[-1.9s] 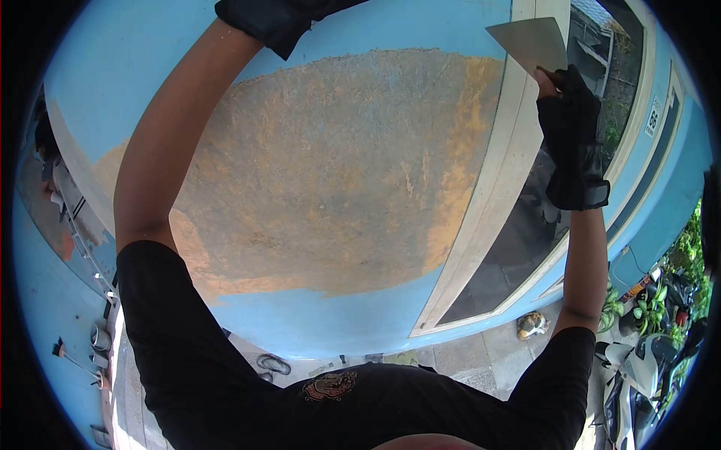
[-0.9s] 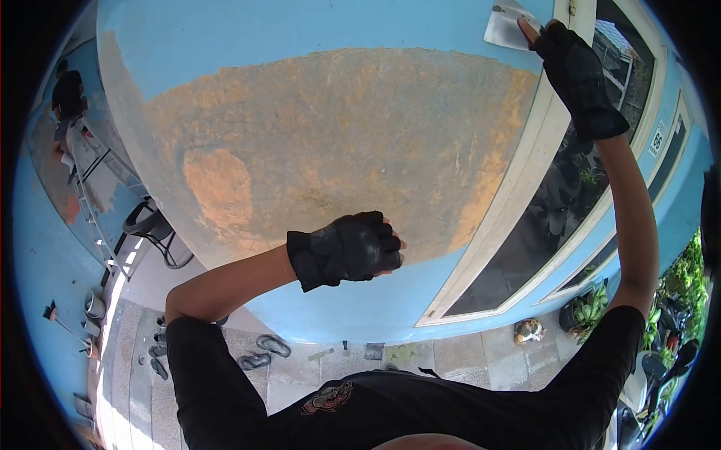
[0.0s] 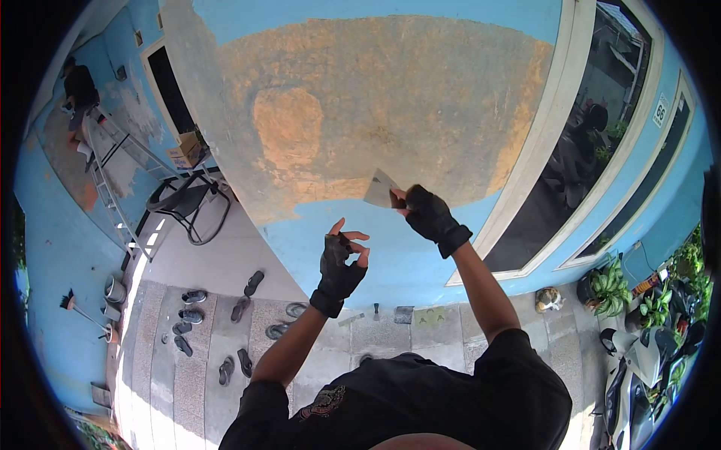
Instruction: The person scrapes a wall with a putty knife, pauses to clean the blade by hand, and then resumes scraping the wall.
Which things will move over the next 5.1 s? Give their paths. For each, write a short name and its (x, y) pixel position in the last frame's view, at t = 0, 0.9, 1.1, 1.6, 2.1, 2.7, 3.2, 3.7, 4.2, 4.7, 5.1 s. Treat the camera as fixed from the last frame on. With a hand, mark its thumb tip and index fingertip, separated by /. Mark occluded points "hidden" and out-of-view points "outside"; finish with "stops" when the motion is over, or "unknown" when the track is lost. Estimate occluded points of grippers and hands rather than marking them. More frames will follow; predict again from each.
wide putty knife with wooden handle: (393, 197) (434, 336) (420, 342) (349, 365) (302, 372) (356, 357) (390, 346) (389, 334) (363, 288) (387, 255) (425, 220)
left hand: (368, 253)/(350, 222) (445, 335)/(450, 328) (429, 339)/(437, 334) (357, 367)/(365, 360) (301, 373)/(319, 371) (359, 362)/(376, 360) (399, 346)/(416, 343) (387, 336)/(416, 336) (367, 289)/(387, 290) (373, 244)/(392, 250) (408, 217)/(423, 222)
right hand: (399, 213)/(394, 194) (446, 349)/(447, 333) (449, 354)/(451, 334) (360, 368)/(358, 353) (315, 378)/(314, 361) (376, 363)/(370, 355) (431, 353)/(422, 348) (402, 356)/(394, 355) (368, 303)/(364, 304) (386, 270)/(385, 265) (428, 238)/(433, 237)

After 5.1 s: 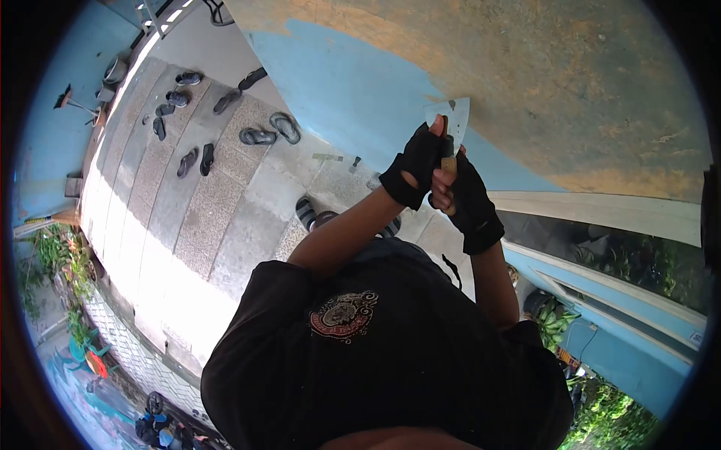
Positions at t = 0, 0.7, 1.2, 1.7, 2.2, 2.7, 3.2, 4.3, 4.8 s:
wide putty knife with wooden handle: (452, 139) (466, 124) (463, 118) (469, 122) (472, 123) (475, 123) (463, 120) (441, 113) (437, 111)
left hand: (434, 117)/(449, 137) (450, 104)/(469, 125) (447, 102)/(467, 127) (448, 99)/(469, 134) (449, 100)/(472, 130) (452, 98)/(477, 130) (445, 102)/(470, 128) (426, 96)/(444, 123) (422, 98)/(446, 120)
right hand: (436, 168)/(444, 171) (461, 162)/(459, 153) (460, 159)/(458, 149) (459, 158)/(460, 155) (460, 160)/(461, 154) (465, 159)/(465, 157) (461, 161)/(462, 157) (439, 152)/(440, 146) (430, 148)/(433, 141)

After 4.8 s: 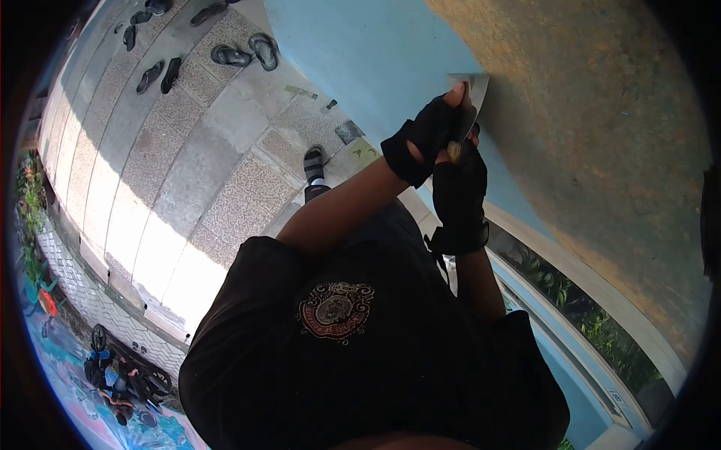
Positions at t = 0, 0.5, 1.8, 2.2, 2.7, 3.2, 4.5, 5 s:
wide putty knife with wooden handle: (466, 111) (471, 120) (458, 103) (460, 106) (465, 118) (466, 118) (486, 174) (513, 183)
left hand: (456, 88)/(471, 124) (460, 92)/(472, 130) (447, 79)/(460, 110) (449, 78)/(462, 114) (455, 90)/(463, 120) (459, 91)/(461, 119) (466, 173)/(472, 181) (473, 188)/(468, 188)
right hand: (441, 152)/(447, 143) (440, 154)/(443, 147) (430, 145)/(437, 137) (430, 146)/(434, 140) (433, 154)/(439, 146) (435, 154)/(438, 143) (460, 205)/(466, 192) (486, 219)/(491, 205)

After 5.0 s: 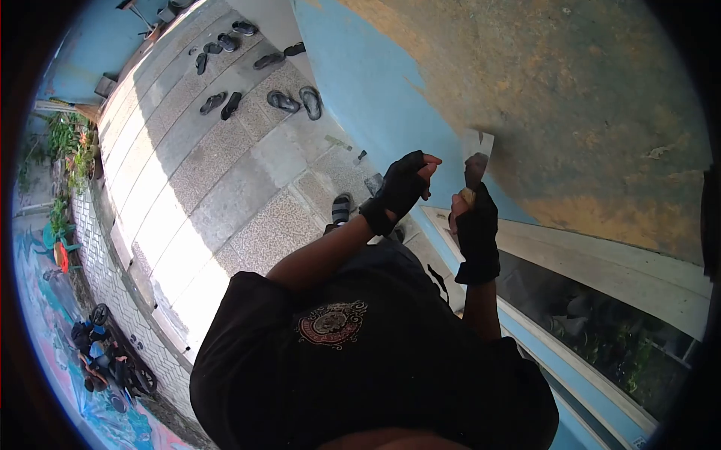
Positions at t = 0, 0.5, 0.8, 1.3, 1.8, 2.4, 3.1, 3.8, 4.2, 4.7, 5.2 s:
wide putty knife with wooden handle: (475, 162) (465, 142) (452, 126) (446, 125) (451, 120) (444, 113) (447, 116) (442, 112) stops
left hand: (435, 166)/(435, 172) (472, 177)/(453, 126) (452, 160)/(439, 114) (432, 132)/(440, 137) (434, 102)/(460, 133) (424, 90)/(448, 123) (424, 93)/(449, 115) (425, 91)/(443, 120) (423, 87)/(440, 118) (427, 90)/(443, 122) (427, 91)/(443, 124)
right hand: (452, 198)/(458, 188) (448, 178)/(452, 153) (435, 152)/(435, 145) (425, 152)/(428, 132) (437, 154)/(439, 139) (425, 145)/(430, 134) (431, 154)/(435, 145) (428, 155)/(432, 146) (425, 152)/(428, 149) (426, 151)/(431, 139) (424, 155)/(426, 151)

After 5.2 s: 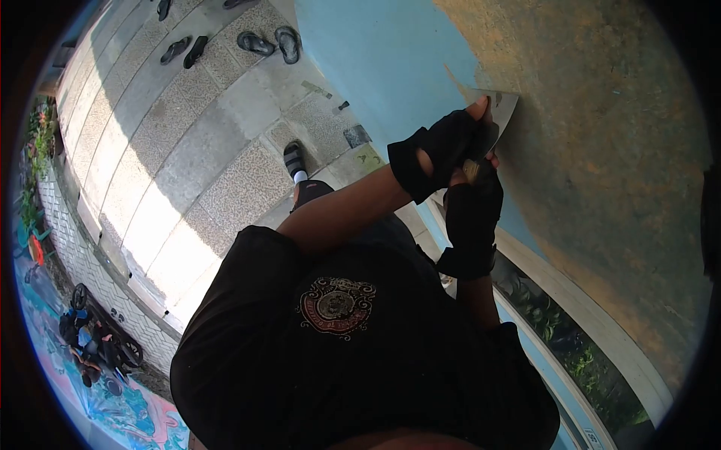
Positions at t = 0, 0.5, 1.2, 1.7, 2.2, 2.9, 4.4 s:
wide putty knife with wooden handle: (488, 129) (489, 119) (482, 123) (475, 117) (459, 91) (381, 130) (346, 129)
left hand: (478, 98)/(488, 147) (477, 92)/(487, 139) (468, 86)/(480, 126) (464, 89)/(474, 123) (446, 71)/(458, 105) (362, 128)/(385, 140) (276, 141)/(284, 146)
right hand: (454, 175)/(456, 167) (458, 168)/(461, 158) (451, 160)/(457, 147) (446, 158)/(454, 140) (438, 136)/(441, 128) (364, 164)/(382, 134) (345, 136)/(349, 133)

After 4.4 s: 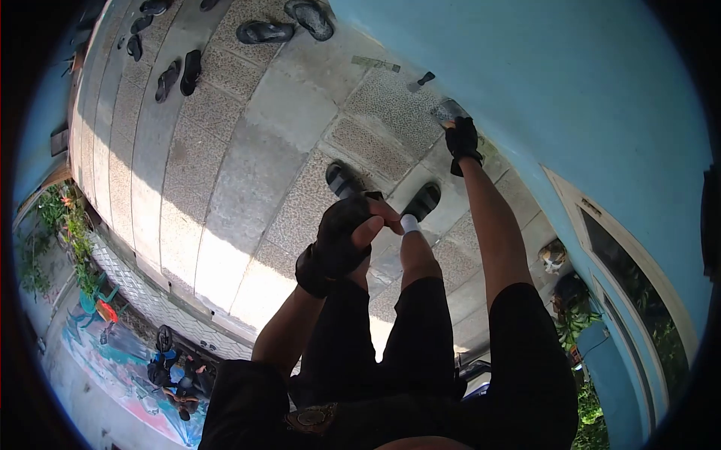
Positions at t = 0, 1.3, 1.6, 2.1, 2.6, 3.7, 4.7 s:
wide putty knife with wooden handle: (447, 116) (450, 102) (450, 102) (450, 102) (450, 102) (450, 102) hidden
narrow putty knife with black handle: (421, 82) (421, 82) (421, 82) (421, 82) (413, 87) (500, 362) hidden
left hand: (379, 223)/(395, 223) (383, 125)/(388, 120) (363, 115)/(394, 101) (371, 141)/(357, 124) (336, 150)/(326, 137) (494, 364)/(503, 352) unknown
right hand: (449, 127)/(452, 121) (437, 126)/(410, 107) (421, 123)/(418, 113) (422, 81)/(423, 76) (410, 76)/(423, 70) unknown

